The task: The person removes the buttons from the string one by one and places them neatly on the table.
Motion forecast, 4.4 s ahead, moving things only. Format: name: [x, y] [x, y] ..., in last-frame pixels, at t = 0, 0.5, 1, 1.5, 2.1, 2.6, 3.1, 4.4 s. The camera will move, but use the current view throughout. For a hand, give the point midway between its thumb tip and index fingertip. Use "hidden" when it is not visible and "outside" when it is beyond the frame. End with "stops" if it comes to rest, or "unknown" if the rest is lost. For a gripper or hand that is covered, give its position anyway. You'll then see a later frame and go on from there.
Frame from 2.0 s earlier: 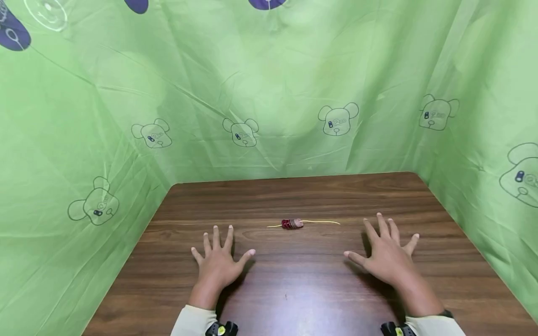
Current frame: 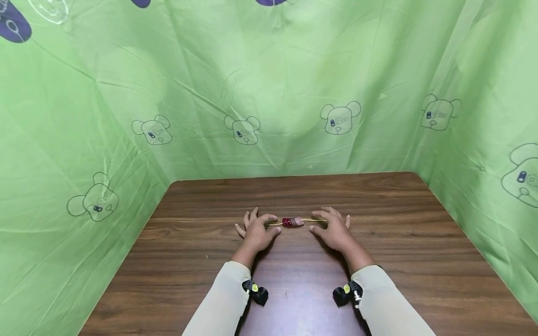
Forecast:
yellow string with buttons: [294, 222] [294, 222] [295, 223] [295, 223] [293, 225] [294, 222] [297, 223] [302, 230]
left hand: [277, 227] [279, 227] [281, 227] [280, 229] [279, 229] [281, 226] [283, 228] [288, 232]
right hand: [311, 222] [306, 222] [305, 223] [305, 224] [307, 224] [307, 221] [307, 221] [294, 235]

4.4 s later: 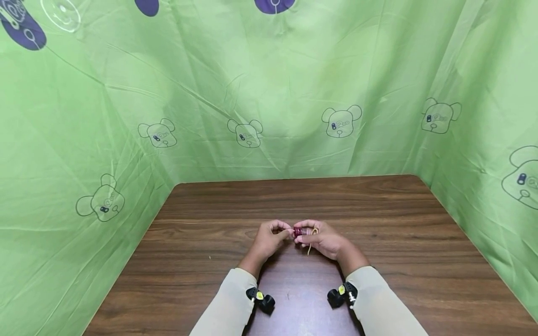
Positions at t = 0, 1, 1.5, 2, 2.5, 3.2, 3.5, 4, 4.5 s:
left hand: [290, 233] [289, 233] [289, 232] [291, 235] [294, 238] [294, 240] stops

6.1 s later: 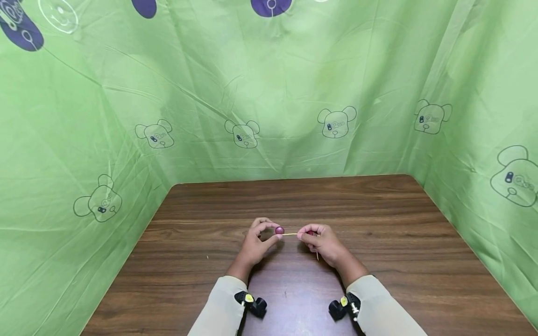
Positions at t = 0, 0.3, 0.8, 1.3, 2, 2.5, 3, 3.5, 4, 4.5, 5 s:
yellow string with buttons: [309, 233] [310, 233] [309, 234] [309, 233] [309, 232] [314, 234] [320, 235] stops
magenta button: [279, 231] [274, 227] [265, 223] stops
left hand: [280, 234] [273, 231] [264, 227] [263, 227] [263, 227] [262, 227] [262, 227] [263, 227] [262, 226] [261, 226] [266, 226]
right hand: [298, 238] [298, 239] [298, 239] [299, 239] [299, 235] [307, 232] [313, 239] [315, 237] [315, 237] [313, 239] [310, 241]

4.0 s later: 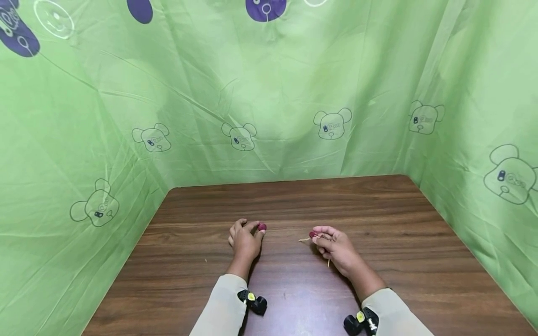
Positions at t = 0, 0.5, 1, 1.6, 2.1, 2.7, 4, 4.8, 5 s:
yellow string with buttons: [319, 235] [319, 238] [319, 239] [318, 241] [316, 242] [315, 246] [316, 246] stops
magenta button: [314, 234] [311, 236] [309, 236] [308, 239] [306, 241] [302, 246] [298, 245] [292, 240] [290, 238]
left hand: [260, 228] [258, 228] [264, 228] [289, 239] [295, 244] [300, 249] [299, 250] [292, 244] [291, 242]
right hand: [312, 238] [311, 239] [308, 242] [308, 244] [306, 247] [302, 252] [302, 251] [306, 247] [307, 247]

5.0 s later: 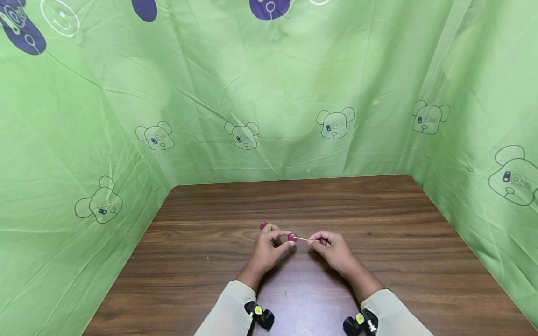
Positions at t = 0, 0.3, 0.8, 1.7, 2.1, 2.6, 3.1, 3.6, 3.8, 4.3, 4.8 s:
magenta button: [292, 237] [289, 235] [282, 230] [278, 227] stops
left hand: [292, 241] [289, 239] [282, 234] [278, 231] [279, 229] [280, 228] [280, 228] [280, 228] [280, 228] [280, 226] [276, 223]

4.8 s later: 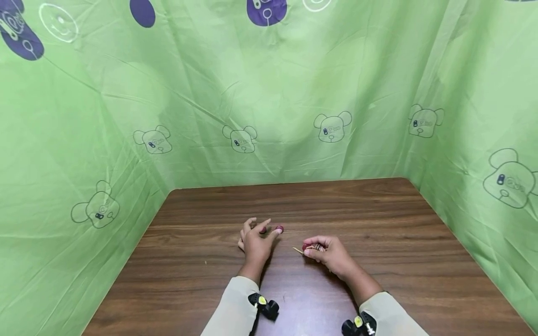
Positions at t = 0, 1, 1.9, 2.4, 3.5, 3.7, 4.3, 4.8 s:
magenta button: [307, 247] [306, 244] [302, 246] [299, 250] [297, 250] [296, 248] [293, 246] [289, 241]
left hand: [274, 226] [281, 233] [298, 252] [302, 255] [299, 255] [298, 253] [295, 250] [290, 245]

